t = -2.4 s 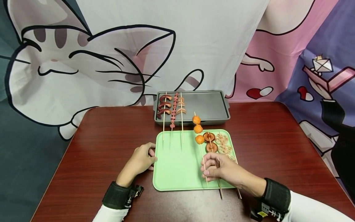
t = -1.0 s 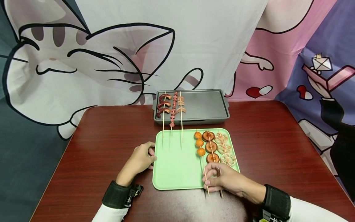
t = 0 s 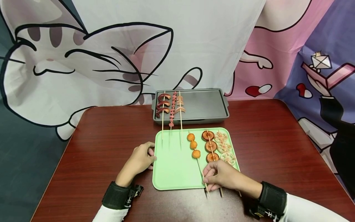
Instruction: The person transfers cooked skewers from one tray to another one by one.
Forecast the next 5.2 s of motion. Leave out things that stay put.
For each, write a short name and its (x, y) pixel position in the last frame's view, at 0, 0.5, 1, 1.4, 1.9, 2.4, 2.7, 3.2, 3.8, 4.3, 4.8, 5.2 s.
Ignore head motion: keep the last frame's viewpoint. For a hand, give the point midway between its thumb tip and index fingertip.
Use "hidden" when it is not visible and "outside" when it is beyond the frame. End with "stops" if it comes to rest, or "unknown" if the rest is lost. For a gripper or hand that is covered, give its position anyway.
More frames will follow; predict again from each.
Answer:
right hand: (199, 180) (200, 180) (200, 181) (200, 181) (205, 165) (210, 149) (217, 139) (229, 135) (229, 142) (228, 145) stops

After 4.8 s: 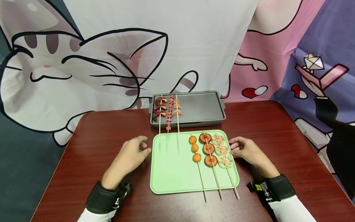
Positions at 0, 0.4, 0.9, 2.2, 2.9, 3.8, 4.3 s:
shrimp skewer: (177, 113) (177, 113) (177, 113) (178, 113) (181, 112) (184, 112) (187, 117)
left hand: (145, 143) (152, 128) (166, 128) (178, 131) (178, 131) (181, 135) (183, 141)

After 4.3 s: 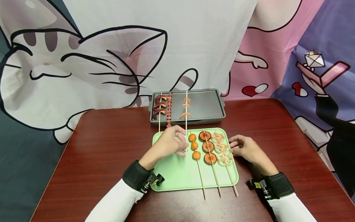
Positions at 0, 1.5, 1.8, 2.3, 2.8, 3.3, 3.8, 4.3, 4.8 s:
shrimp skewer: (186, 115) (183, 149) (183, 151) (184, 152) (185, 154) stops
left hand: (183, 140) (180, 178) (181, 180) (182, 178) (183, 180) (184, 181) (178, 170) (161, 153) (150, 128)

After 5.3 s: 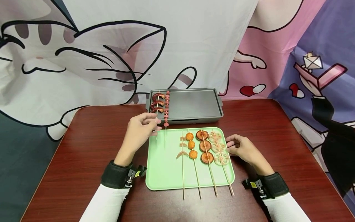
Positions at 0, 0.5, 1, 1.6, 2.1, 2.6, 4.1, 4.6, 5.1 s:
red meat chunk skewer: (166, 114) (166, 114) (167, 114) (167, 114) (169, 112) (172, 111) (170, 126) (168, 138) (167, 146)
left hand: (153, 117) (163, 128) (164, 130) (164, 133) (165, 131) (167, 132) (166, 154) (162, 165) (162, 174)

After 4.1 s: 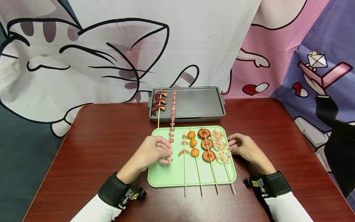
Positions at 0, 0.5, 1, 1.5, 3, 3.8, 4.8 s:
red meat chunk skewer: (172, 124) (170, 136) (169, 144) (171, 156) (175, 159) stops
left hand: (167, 152) (164, 162) (164, 172) (165, 182) (170, 185) (160, 167) (149, 125)

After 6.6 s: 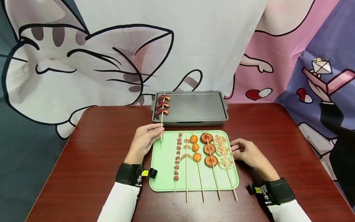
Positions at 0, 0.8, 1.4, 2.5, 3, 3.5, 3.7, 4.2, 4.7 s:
octopus tentacle skewer: (163, 112) (162, 112) (162, 115) (163, 130) (165, 139) (165, 148) (165, 152) (163, 159) (162, 159)
left hand: (157, 126) (158, 127) (158, 132) (158, 153) (159, 163) (159, 174) (159, 177) (157, 183) (157, 183)

